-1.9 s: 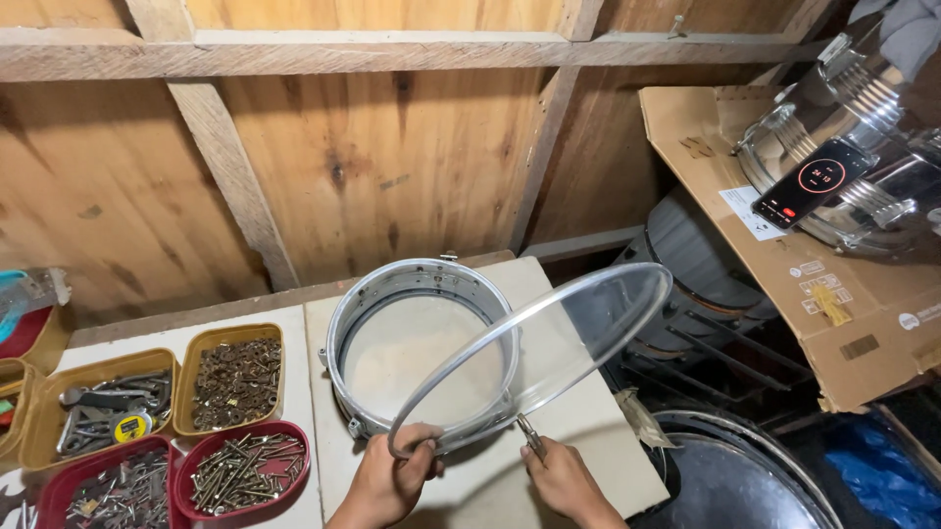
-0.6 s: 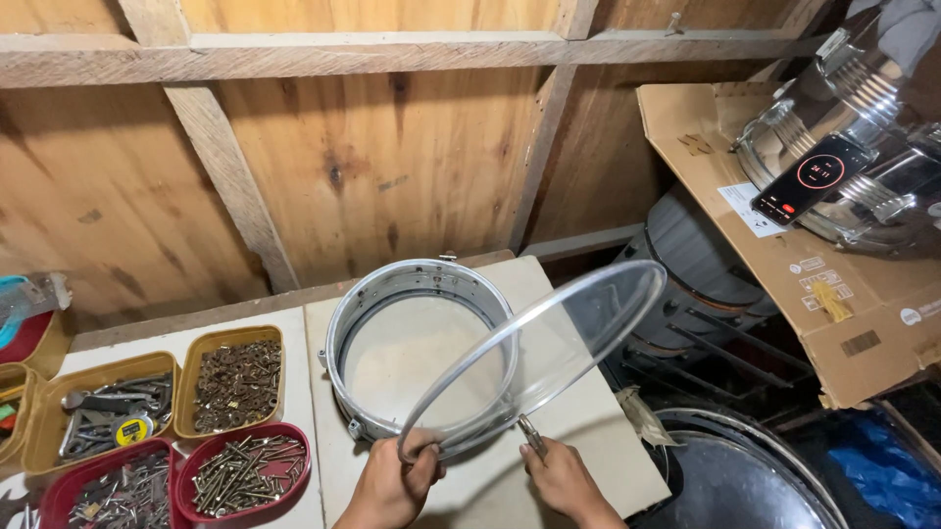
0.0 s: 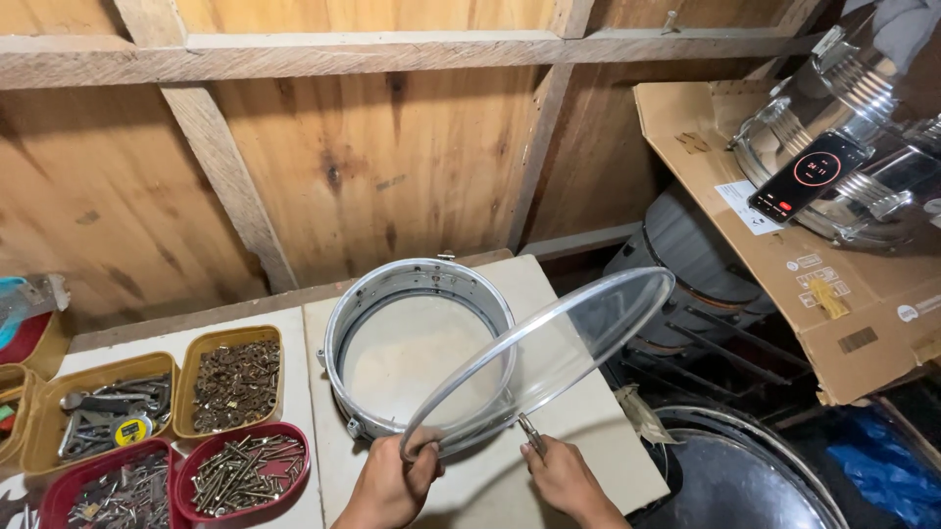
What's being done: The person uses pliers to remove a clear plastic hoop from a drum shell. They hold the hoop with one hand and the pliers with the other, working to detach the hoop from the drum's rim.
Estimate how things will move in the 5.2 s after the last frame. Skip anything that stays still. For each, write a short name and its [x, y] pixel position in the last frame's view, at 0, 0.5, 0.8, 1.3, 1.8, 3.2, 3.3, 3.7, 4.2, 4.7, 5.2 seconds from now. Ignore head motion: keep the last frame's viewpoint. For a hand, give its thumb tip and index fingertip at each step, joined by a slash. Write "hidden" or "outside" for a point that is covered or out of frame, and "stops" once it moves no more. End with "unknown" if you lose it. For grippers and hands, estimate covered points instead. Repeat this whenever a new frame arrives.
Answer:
clear plastic drumhead with metal hoop: [538, 363] [542, 364] [539, 365] [539, 364] [538, 359] [481, 344] [468, 338] [437, 325] [441, 328] [467, 349] [472, 360]
silver locking pliers: [537, 442] [537, 443] [536, 446] [536, 442] [539, 440] [551, 461] [559, 470] [553, 463] [527, 472] [516, 480] [508, 480]
left hand: [428, 446]/[437, 469] [432, 448]/[433, 470] [427, 453]/[430, 472] [426, 447]/[436, 468] [427, 446]/[443, 455] [402, 431]/[414, 425] [394, 432]/[409, 424] [384, 429]/[397, 425] [373, 448]/[391, 442] [366, 472]/[387, 463] [361, 477]/[383, 466]
right hand: [525, 446]/[535, 459] [524, 445]/[534, 463] [523, 449]/[532, 464] [523, 445]/[536, 461] [527, 444]/[537, 459] [539, 452]/[533, 459] [557, 445]/[545, 460] [563, 451]/[534, 446] [524, 518]/[513, 457] [526, 523]/[506, 494] [523, 523]/[493, 479]

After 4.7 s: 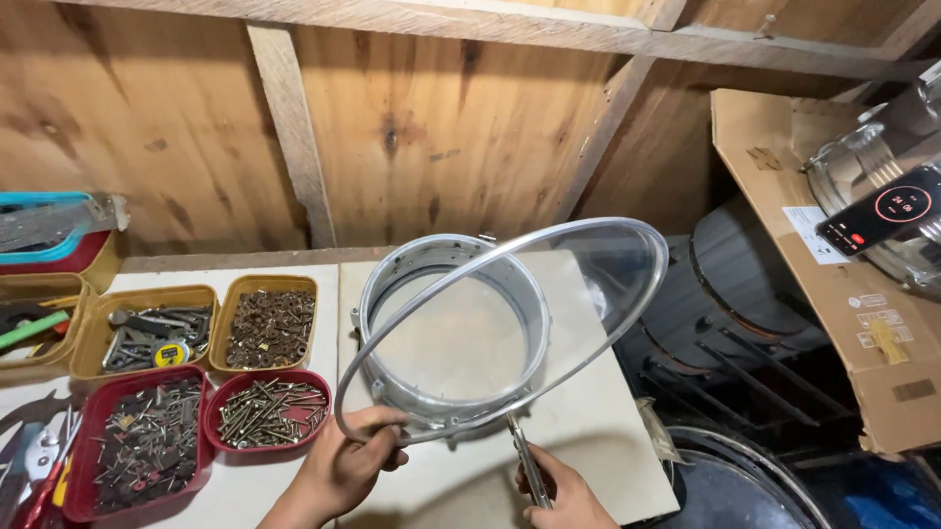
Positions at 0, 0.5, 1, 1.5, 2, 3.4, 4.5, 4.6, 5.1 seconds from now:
clear plastic drumhead with metal hoop: [503, 329] [507, 341] [522, 354] [520, 346] [521, 342] [560, 375] [539, 369] [536, 367] [555, 396]
silver locking pliers: [529, 466] [522, 464] [525, 458] [525, 460] [524, 456] [533, 450] [525, 447] [525, 447] [525, 457]
left hand: [389, 430]/[410, 426] [384, 434]/[405, 428] [390, 430]/[412, 430] [390, 424]/[414, 424] [395, 420]/[413, 419] [394, 472]/[401, 474] [408, 435]/[403, 459] [406, 439]/[405, 464] [402, 462]/[429, 449]
right hand: [535, 509]/[518, 478] [531, 509]/[506, 462] [528, 500]/[508, 455] [528, 502]/[511, 459] [525, 498]/[509, 445] [522, 458]/[525, 467] [511, 456]/[524, 474] stops

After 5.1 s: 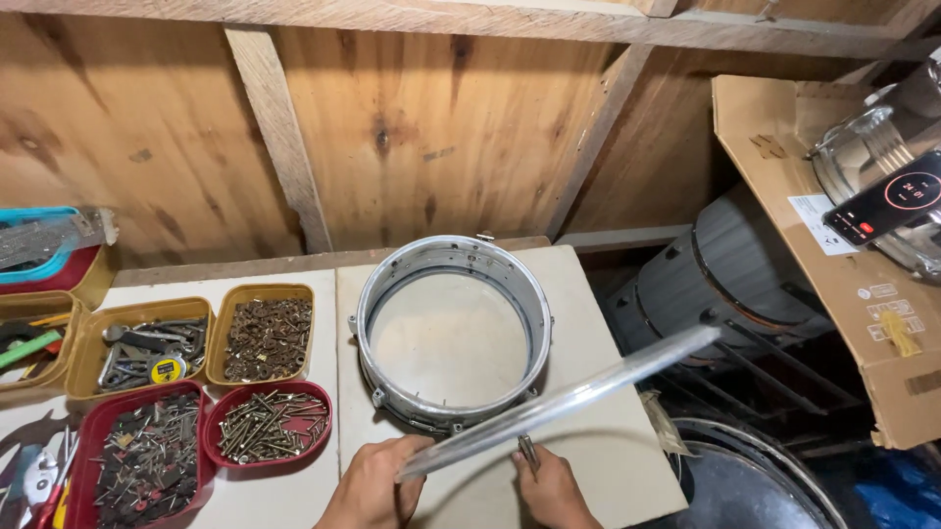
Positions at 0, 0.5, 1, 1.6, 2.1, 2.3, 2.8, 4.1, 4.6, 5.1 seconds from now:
clear plastic drumhead with metal hoop: [559, 401] [561, 366] [594, 337] [583, 319] [571, 316] [575, 324] [576, 342] [502, 287] [401, 309] [394, 316]
silver locking pliers: [531, 460] [532, 438] [546, 442] [530, 457] [533, 448] [533, 445] [530, 438] [439, 402] [345, 450] [357, 449]
left hand: [405, 474]/[432, 460] [429, 426]/[436, 427] [508, 413]/[505, 412] [505, 398]/[503, 414] [499, 391]/[499, 405] [498, 392]/[499, 406] [498, 391]/[499, 404] [450, 447]/[438, 426] [335, 505]/[347, 479] [348, 501]/[363, 479]
right hand: [519, 455]/[525, 473] [519, 444]/[531, 459] [532, 455]/[546, 472] [515, 455]/[524, 466] [518, 444]/[519, 463] [518, 443]/[521, 459] [514, 449]/[521, 457] [420, 395]/[430, 418] [546, 412]/[570, 385] [518, 315]/[500, 315]

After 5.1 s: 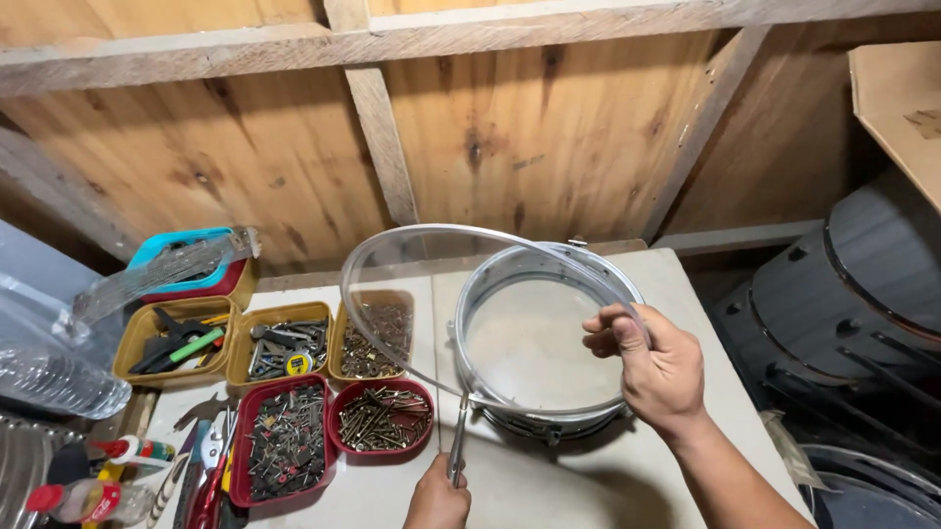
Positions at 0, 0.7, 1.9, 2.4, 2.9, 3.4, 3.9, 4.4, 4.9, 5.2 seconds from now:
clear plastic drumhead with metal hoop: [497, 319] [506, 324] [511, 327] [524, 325] [507, 328] stops
left hand: [451, 492]/[463, 473] [446, 505]/[463, 477] [451, 482]/[457, 468] [451, 474]/[458, 449] [441, 486]/[453, 459] [441, 481]/[446, 455] [443, 486]/[453, 461] [440, 487]/[447, 471] [443, 487]/[453, 466] [446, 487]/[451, 464]
right hand: [623, 319]/[602, 319] [626, 322]/[608, 331] [631, 335]/[611, 340] [646, 321]/[632, 306] [622, 325]/[609, 314] [619, 326]/[604, 315] [622, 325]/[611, 310] [619, 330]/[608, 315] stops

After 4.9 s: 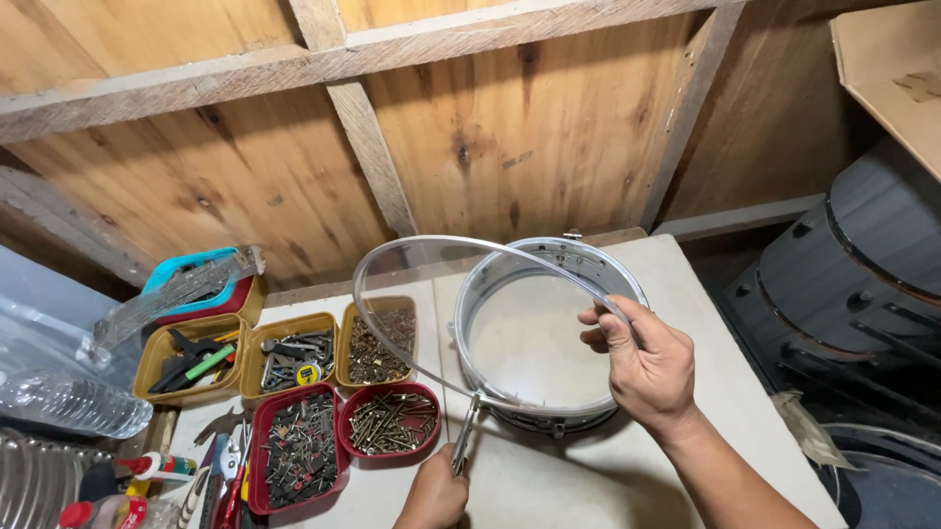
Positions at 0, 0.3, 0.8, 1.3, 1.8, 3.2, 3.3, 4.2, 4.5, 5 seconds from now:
clear plastic drumhead with metal hoop: [498, 323] [495, 326] [492, 325] [491, 324] [486, 327] stops
left hand: [453, 483]/[462, 463] [456, 483]/[460, 461] [459, 477]/[462, 457] [456, 479]/[463, 457] [457, 476]/[460, 460] [450, 479]/[458, 455] [456, 475]/[458, 453] [450, 478]/[455, 445] stops
right hand: [607, 319]/[598, 303] [606, 322]/[597, 304] [607, 324]/[596, 307] [603, 326]/[592, 308] [600, 329]/[591, 309] [603, 330]/[592, 312] [603, 327]/[590, 309] [590, 317]/[578, 314] stops

